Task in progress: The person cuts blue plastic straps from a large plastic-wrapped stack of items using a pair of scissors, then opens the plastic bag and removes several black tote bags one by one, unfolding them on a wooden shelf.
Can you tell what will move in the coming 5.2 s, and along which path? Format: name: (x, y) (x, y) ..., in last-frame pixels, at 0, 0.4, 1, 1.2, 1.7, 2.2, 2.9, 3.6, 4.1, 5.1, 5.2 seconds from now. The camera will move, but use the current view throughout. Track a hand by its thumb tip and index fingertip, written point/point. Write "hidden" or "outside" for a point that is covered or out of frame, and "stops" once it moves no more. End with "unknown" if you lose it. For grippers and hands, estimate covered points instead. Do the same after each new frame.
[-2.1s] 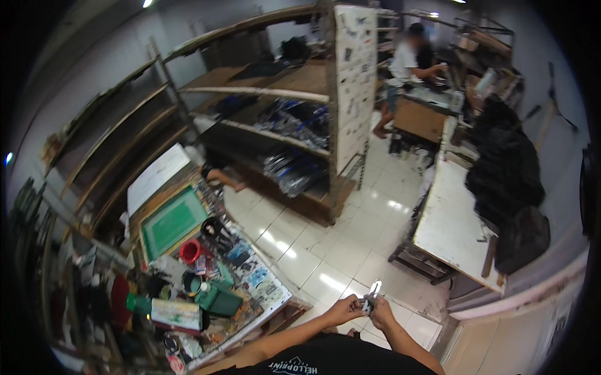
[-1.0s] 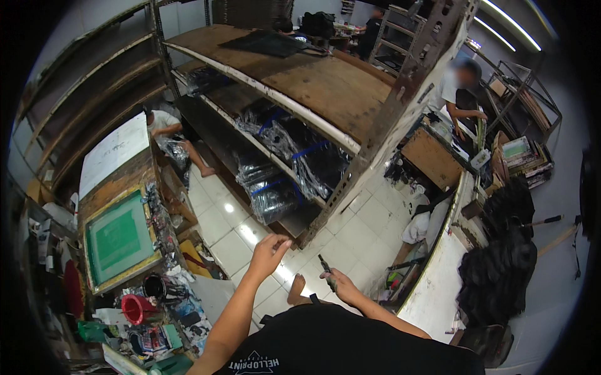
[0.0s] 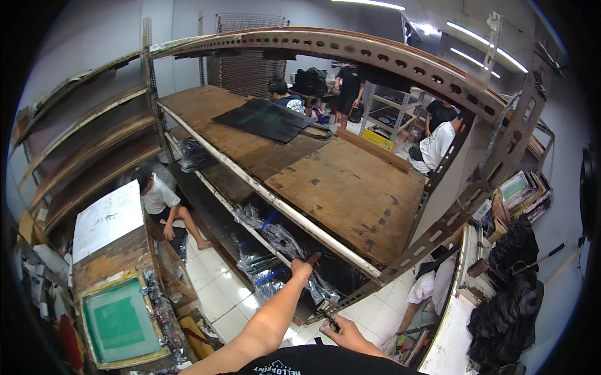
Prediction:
utility knife: (329, 319) (329, 316) (330, 283) (337, 270) (371, 216) (324, 275) (314, 263) (299, 275) (311, 265) stops
plastic-wrapped stack of black tote bags: (319, 272) (300, 269) (276, 278) (273, 279) (277, 277) (274, 277) (279, 285) (262, 281) (273, 252) (274, 257) (273, 257)
blue plastic strap: (312, 259) (310, 257) (302, 261) (303, 260) (300, 262) (300, 264) (291, 264) (288, 252) (278, 246) (301, 247) (301, 246)
left hand: (320, 252)/(309, 255) (307, 260)/(297, 262) (249, 276)/(245, 274) (253, 276)/(225, 267) (274, 284)/(241, 259) (274, 281)/(245, 259) (287, 260)/(289, 267) (293, 255)/(285, 252) (308, 250)/(308, 235) (298, 243)/(297, 236) (298, 244)/(297, 237)
right hand: (321, 329)/(327, 324) (319, 322)/(325, 315) (329, 290)/(322, 282) (325, 284)/(329, 278) (328, 241)/(337, 237) (316, 279)/(318, 280) (307, 273)/(306, 274) (296, 282)/(293, 276) (308, 279)/(308, 276) (313, 259)/(307, 267) (313, 257)/(307, 270)

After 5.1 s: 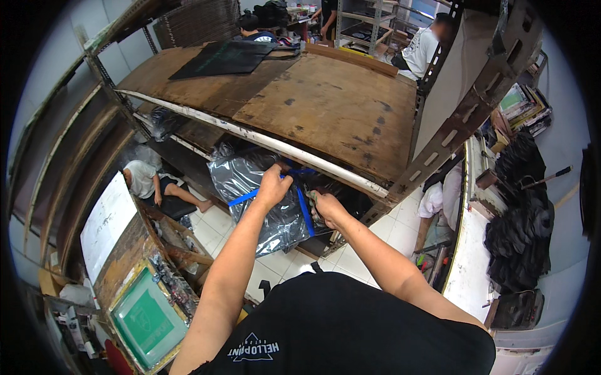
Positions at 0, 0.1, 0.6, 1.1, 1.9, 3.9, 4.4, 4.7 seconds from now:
utility knife: (312, 197) (311, 195) (310, 195) (308, 194) (305, 186) (350, 144) stops
blue plastic strap: (294, 180) (293, 179) (293, 174) (293, 174) (296, 175) (295, 180) (278, 177) (271, 187)
left hand: (290, 177)/(287, 169) (290, 177)/(287, 170) (285, 173)/(285, 172) (286, 175)/(283, 166) (293, 181)/(291, 186) (295, 179)/(294, 183) (272, 177)/(268, 178) (261, 183)/(260, 188)
right hand: (310, 190)/(306, 201) (310, 188)/(307, 203) (310, 187)/(305, 201) (308, 186)/(300, 196) (303, 182)/(301, 193) (330, 217)/(328, 222) (333, 203)/(327, 212) (330, 205)/(323, 211)

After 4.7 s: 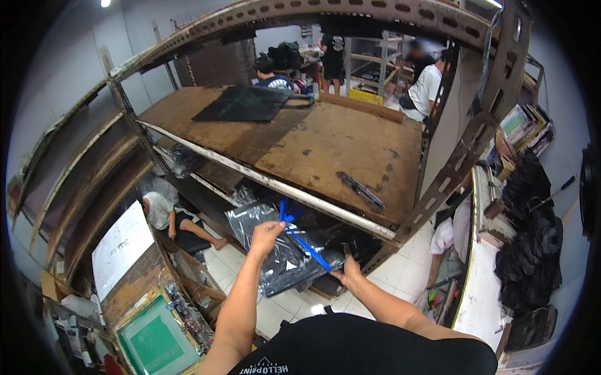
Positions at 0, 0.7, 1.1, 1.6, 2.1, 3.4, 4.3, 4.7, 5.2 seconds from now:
plastic-wrapped stack of black tote bags: (286, 248) (285, 246) (285, 252) (289, 249) (289, 247) (282, 251) (273, 250) (277, 242) (289, 229)
blue plastic strap: (289, 230) (289, 231) (288, 239) (289, 242) (283, 243) (279, 237) (278, 229) (274, 216) (284, 207)
left hand: (280, 225)/(278, 230) (262, 263)/(245, 262) (269, 268)/(267, 268) (268, 268)/(269, 270) (265, 264)/(268, 266) (230, 240)/(231, 240) (204, 231)/(208, 240) (217, 221)/(224, 225) (238, 253)/(269, 249)
right hand: (344, 247)/(337, 252) (347, 246)/(338, 251) (339, 251)/(334, 257) (329, 251)/(340, 244) (334, 221)/(351, 201) (348, 249)/(333, 256) (337, 244)/(331, 248) (346, 236)/(344, 237) (348, 218)/(359, 210)

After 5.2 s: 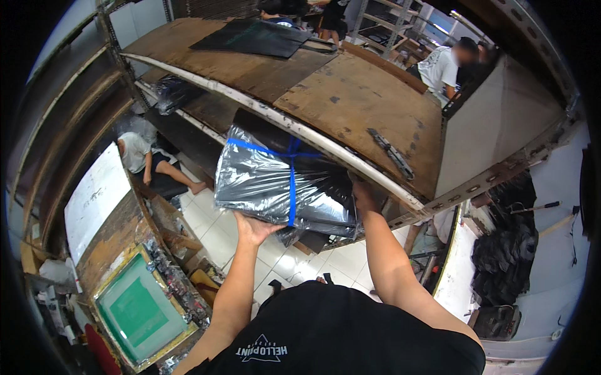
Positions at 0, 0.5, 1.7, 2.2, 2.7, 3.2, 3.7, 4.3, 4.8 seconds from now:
plastic-wrapped stack of black tote bags: (286, 180) (294, 184) (293, 186) hidden hidden hidden (289, 185) (265, 221) (223, 182)
blue plastic strap: (292, 157) (293, 165) (306, 161) (243, 168) (188, 148) (237, 243) stops
left hand: (229, 205)/(262, 200) (270, 208)/(289, 208) (271, 214)/(280, 212) (189, 195)/(193, 194) (93, 152)/(90, 148) (200, 178)/(213, 188) (242, 197)/(230, 190) (212, 265)/(219, 255) (180, 264)/(185, 248)
right hand: (349, 175)/(358, 169) (355, 173)/(366, 170) (359, 172)/(371, 169) unknown

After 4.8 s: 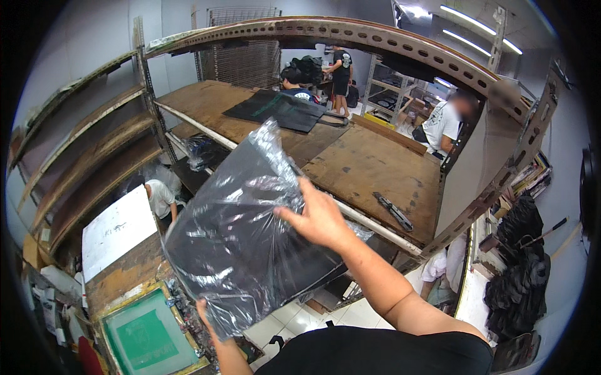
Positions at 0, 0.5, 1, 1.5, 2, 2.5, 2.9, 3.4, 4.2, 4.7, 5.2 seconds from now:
utility knife: (393, 211) (394, 211) (395, 211) (395, 211) (403, 206) (411, 219) stops
plastic-wrapped stack of black tote bags: (254, 234) (318, 147) (351, 158) (336, 160) (340, 156) (348, 157) (377, 166) (376, 166) (376, 160) (369, 158) (370, 158)
left hand: (204, 299)/(211, 287) (232, 103)/(235, 107) (292, 165)/(290, 155) (269, 154)/(262, 142) (341, 171)/(339, 152) (338, 134)/(336, 132) (378, 136)/(369, 134) (375, 160)/(376, 148) (368, 160)/(396, 148) (365, 161)/(376, 149) (368, 162)/(373, 155)
right hand: (279, 212)/(297, 185) (403, 152)/(408, 152) (391, 166)/(397, 162) (395, 212)/(399, 203) (398, 214)/(410, 208) (377, 188)/(378, 177) (382, 160)/(380, 142) (370, 174)/(368, 167) (408, 159)/(395, 171) (395, 162)/(382, 168) (404, 154)/(392, 167)

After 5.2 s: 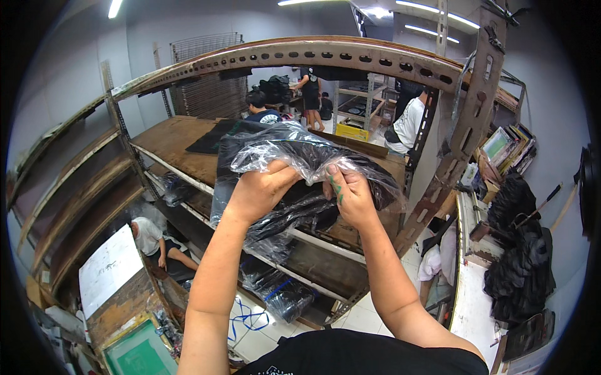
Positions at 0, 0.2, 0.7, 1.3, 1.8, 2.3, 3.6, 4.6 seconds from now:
plastic-wrapped stack of black tote bags: (296, 176) (300, 177) (298, 178) (304, 175) (301, 176) (292, 174) (281, 178) (303, 196)
left hand: (295, 181)/(298, 173) (293, 180)/(294, 174) (290, 185)/(294, 177) (288, 183)/(283, 175) (273, 176)/(278, 169) (267, 177)/(266, 167) (315, 184)/(312, 165) (235, 241)/(255, 235)
right hand: (329, 166)/(322, 181) (328, 166)/(320, 181) (320, 170)/(320, 185) (313, 174)/(307, 183) (312, 178)/(315, 188) (319, 183)/(314, 190) (365, 154)/(357, 163) (244, 311)/(231, 311)

